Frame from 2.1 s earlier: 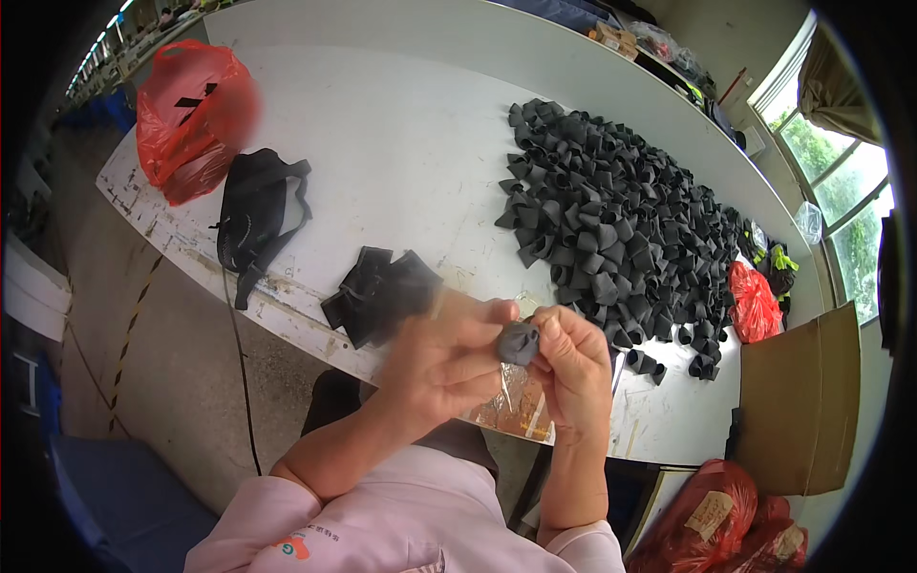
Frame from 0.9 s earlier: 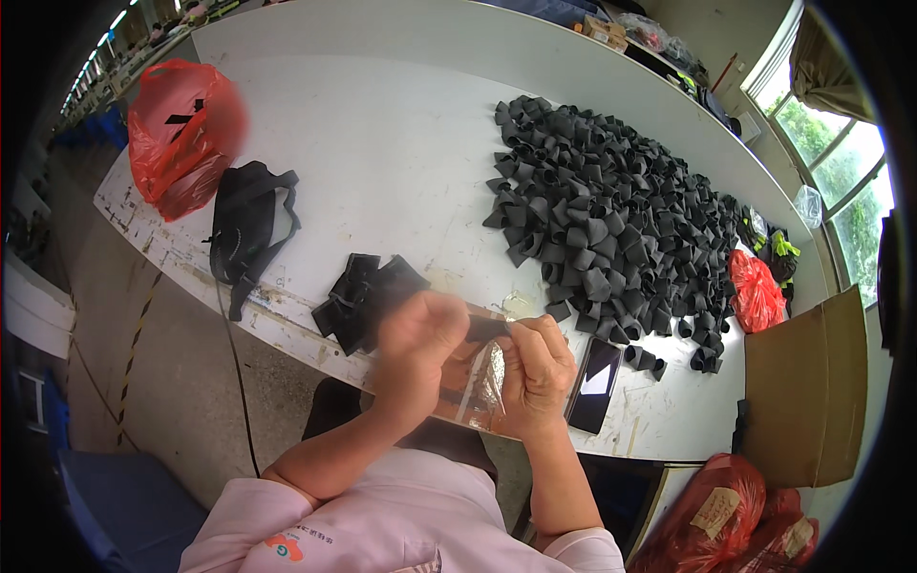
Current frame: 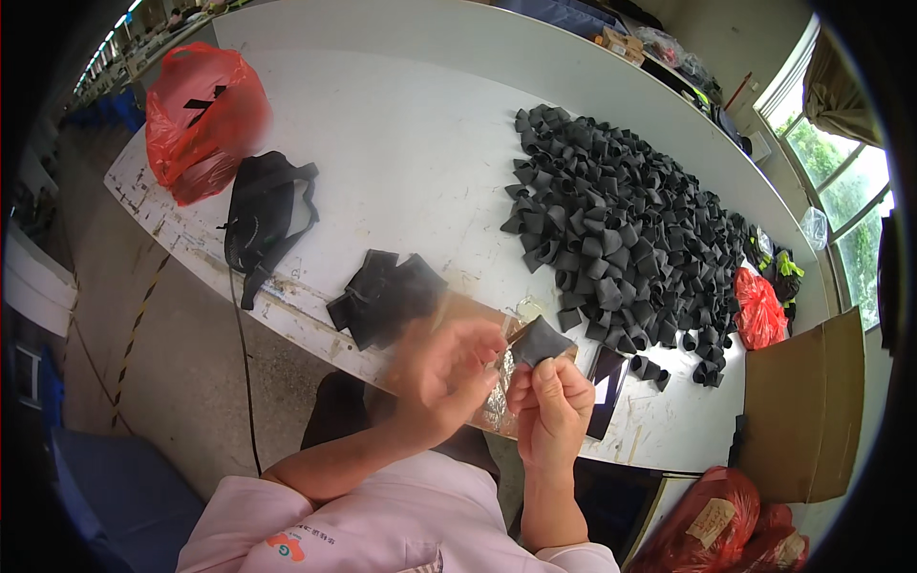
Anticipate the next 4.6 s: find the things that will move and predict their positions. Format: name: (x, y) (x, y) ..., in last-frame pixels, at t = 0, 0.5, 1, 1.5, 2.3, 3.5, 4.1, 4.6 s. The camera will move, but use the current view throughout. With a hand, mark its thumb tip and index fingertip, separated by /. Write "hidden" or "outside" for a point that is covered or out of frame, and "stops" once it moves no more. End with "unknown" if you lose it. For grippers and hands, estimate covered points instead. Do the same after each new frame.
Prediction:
dark gray fabric loop: (540, 344) (504, 359) (531, 364) hidden hidden hidden hidden hidden
dark gray fabric loop: hidden hidden hidden hidden (479, 394) (500, 378) (512, 342) (512, 341)
left hand: (488, 366)/(487, 325) (501, 381)/(491, 380) (485, 370)/(482, 359) (368, 259)/(362, 250) (459, 366)/(467, 371) (482, 364)/(485, 356) (488, 327)/(503, 316) (497, 321)/(500, 303)
right hand: (550, 360)/(527, 379) (498, 388)/(513, 383) (539, 383)/(541, 376) (541, 360)/(532, 366) (483, 384)/(483, 366) (520, 374)/(507, 378) (533, 321)/(517, 337) (521, 321)/(515, 336)

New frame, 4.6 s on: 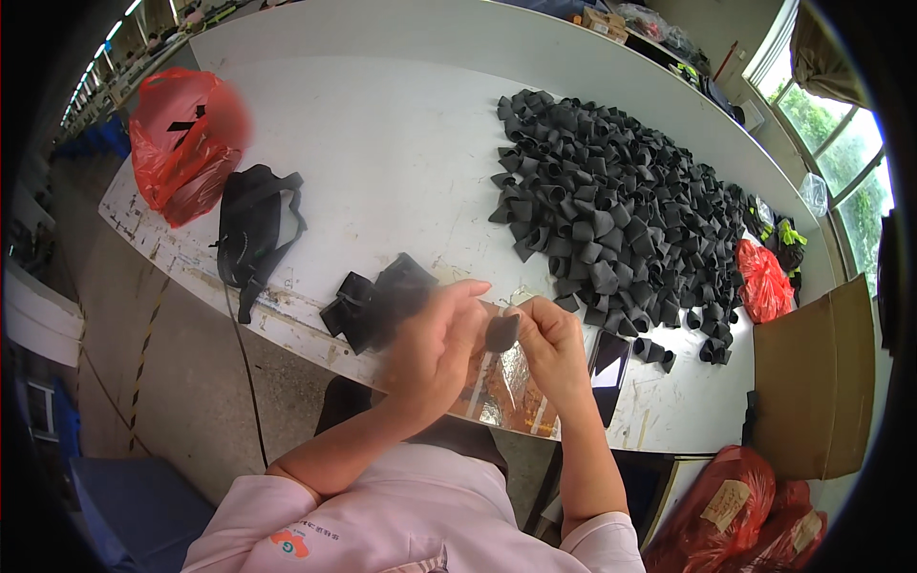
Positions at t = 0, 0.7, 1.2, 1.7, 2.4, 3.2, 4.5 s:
dark gray fabric loop: (502, 334) (492, 315) (489, 318) (482, 319) (519, 324) hidden (489, 234)
dark gray fabric loop: hidden hidden hidden hidden hidden (364, 283) (474, 374)
left hand: (482, 316)/(486, 296) (459, 294)/(470, 290) (456, 303)/(465, 306) (442, 307)/(449, 304) (505, 330)/(499, 318) (358, 281)/(343, 273) (456, 370)/(457, 365)
right hand: (508, 314)/(505, 329) (491, 340)/(515, 315) (503, 337)/(504, 325) (502, 327)/(504, 318) (529, 328)/(540, 338) (624, 251)/(619, 251) (491, 361)/(481, 362)

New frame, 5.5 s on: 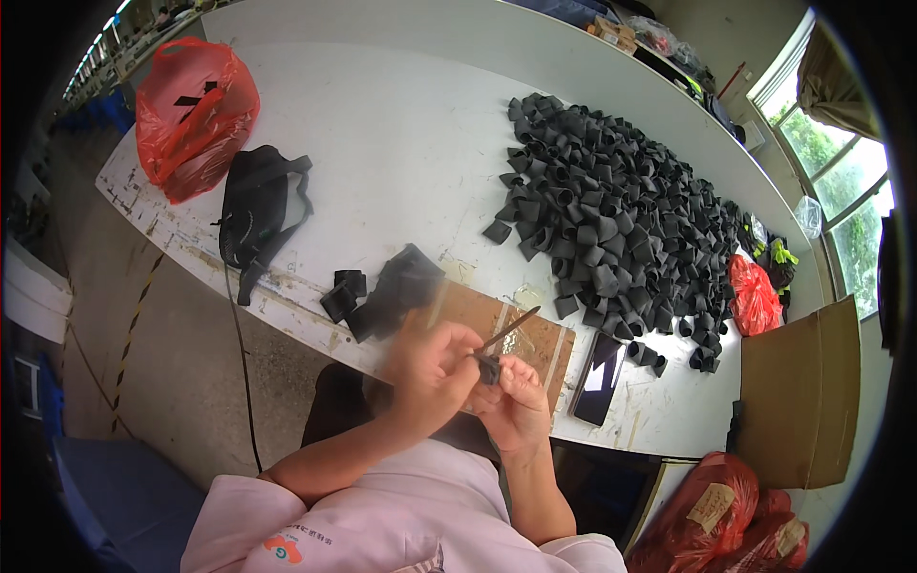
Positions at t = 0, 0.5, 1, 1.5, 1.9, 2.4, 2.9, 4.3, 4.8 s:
dark gray fabric loop: (487, 368) (517, 329) (525, 330) (506, 306) (513, 309) (521, 314) hidden hidden hidden
dark gray fabric loop: (338, 304) (338, 304) (338, 304) (338, 304) (338, 304) (338, 304) hidden (460, 407) (459, 361)
left hand: (473, 359)/(476, 347) (497, 320)/(507, 304) (522, 318)/(535, 298) (475, 292)/(479, 288) (499, 298)/(505, 289) (514, 324)/(506, 316) (333, 303)/(325, 288) (450, 395)/(449, 392) (464, 381)/(459, 379)
right hand: (515, 367)/(495, 371) (532, 311)/(513, 321) (503, 341)/(540, 303) (519, 326)/(530, 314) (519, 331)/(526, 322) (530, 321)/(542, 332) (557, 329)/(551, 324) (469, 383)/(470, 366) (460, 384)/(473, 379)

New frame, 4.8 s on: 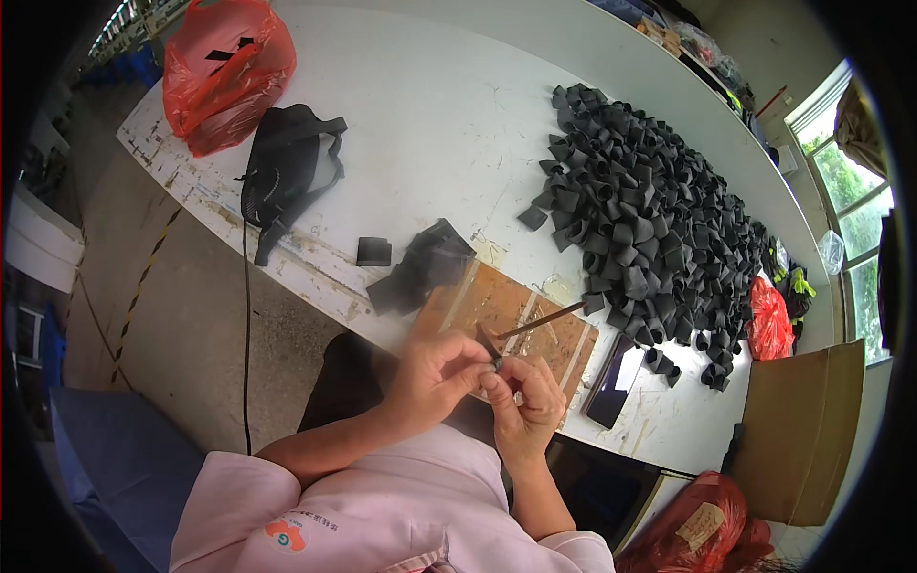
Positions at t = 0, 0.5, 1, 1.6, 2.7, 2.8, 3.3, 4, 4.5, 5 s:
dark gray fabric loop: (489, 348) (496, 358) (509, 356) (549, 311) (553, 299) (552, 299) (553, 300) (573, 306) (558, 310) (557, 306)
left hand: (489, 368)/(484, 366) (481, 356)/(476, 342) (491, 343)/(496, 322) (519, 294)/(535, 276) (515, 267)/(523, 265) (515, 268)/(522, 267) (518, 283)/(523, 286) (552, 307)/(557, 292) (546, 303)/(550, 297) (538, 314)/(539, 304)
right hand: (485, 371)/(498, 368) (501, 359)/(503, 359) (526, 351)/(516, 364) (572, 297)/(552, 306) (554, 317)/(572, 304) (557, 316)/(573, 306) (559, 314)/(570, 308) (569, 316)/(574, 319) (557, 323)/(558, 321) (560, 316)/(568, 313)

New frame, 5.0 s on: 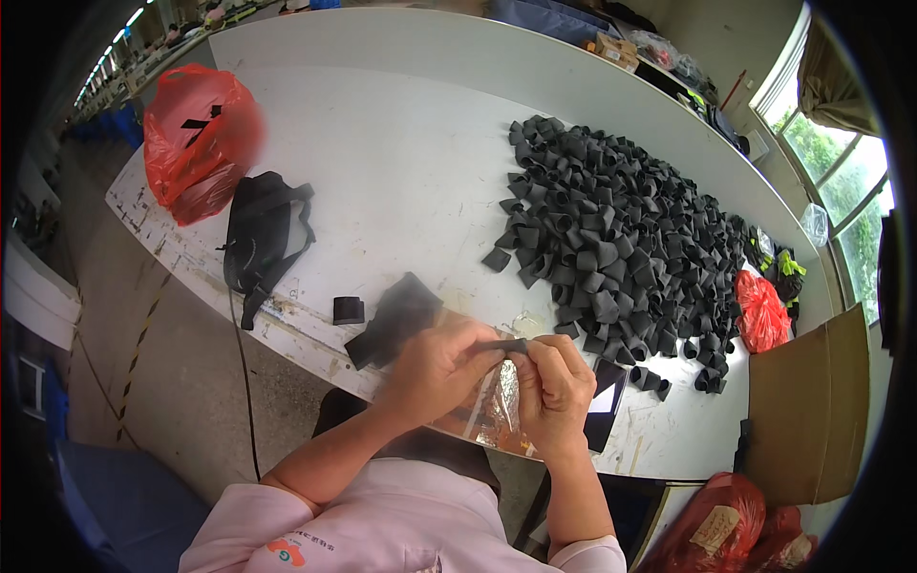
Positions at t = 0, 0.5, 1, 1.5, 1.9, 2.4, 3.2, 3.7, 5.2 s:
dark gray fabric loop: (504, 347) (508, 347) (516, 342) (525, 334) hidden hidden hidden hidden hidden
dark gray fabric loop: (348, 311) (348, 311) (348, 311) (348, 311) (352, 311) (465, 395) (475, 387) (465, 378) (502, 358)
left hand: (495, 355)/(496, 344) (491, 353)/(492, 354) (491, 341)/(498, 334) (495, 325)/(500, 322) (347, 306)/(334, 299) (451, 375)/(455, 374) (461, 392)/(461, 391) (452, 390)/(452, 388) (483, 346)/(498, 330)
right hand: (515, 354)/(521, 350) (599, 348)/(565, 315) (688, 322)/(734, 311) (529, 341)/(547, 321) (617, 314)/(588, 302) (459, 397)/(456, 383) (480, 384)/(469, 387) (474, 391)/(481, 388) (520, 337)/(506, 347)

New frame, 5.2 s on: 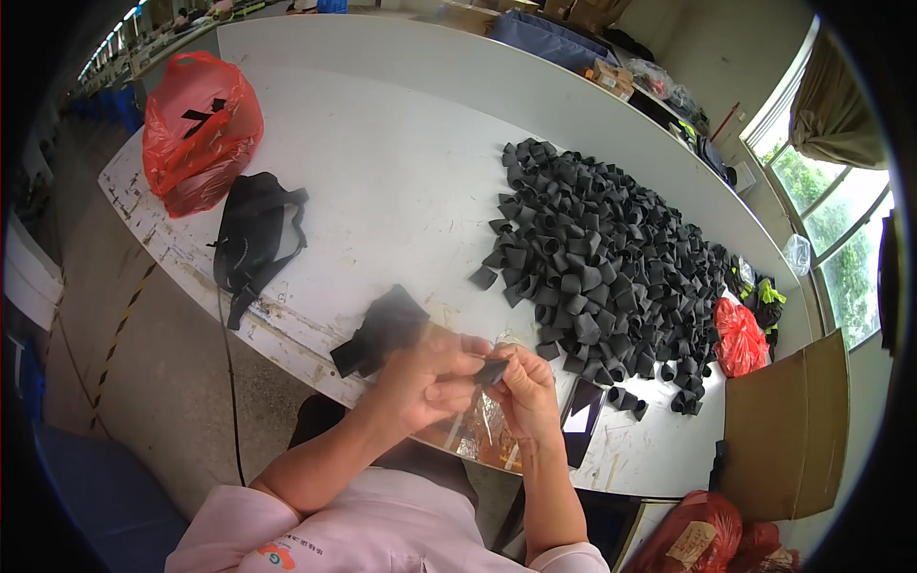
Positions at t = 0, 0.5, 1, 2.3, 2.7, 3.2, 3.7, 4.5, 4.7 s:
dark gray fabric loop: (491, 371) (494, 365) (513, 369) (503, 364) hidden hidden hidden hidden hidden
dark gray fabric loop: (348, 358) (348, 358) (348, 358) (348, 358) (360, 358) (339, 351) (434, 386) (427, 378) (428, 378)
left hand: (474, 359)/(489, 344) (478, 357)/(484, 335) (483, 357)/(488, 351) (502, 364)/(503, 355) (355, 344)/(346, 325) (330, 342)/(333, 336) (406, 389)/(407, 369) (424, 399)/(419, 395) (415, 385)/(411, 383)
right hand: (510, 352)/(496, 361) (507, 354)/(497, 370) (482, 385)/(506, 357) (501, 369)/(510, 369) (618, 336)/(587, 334) (425, 413)/(428, 425) (442, 378)/(432, 387) (430, 400)/(437, 390) (432, 394)/(434, 386)

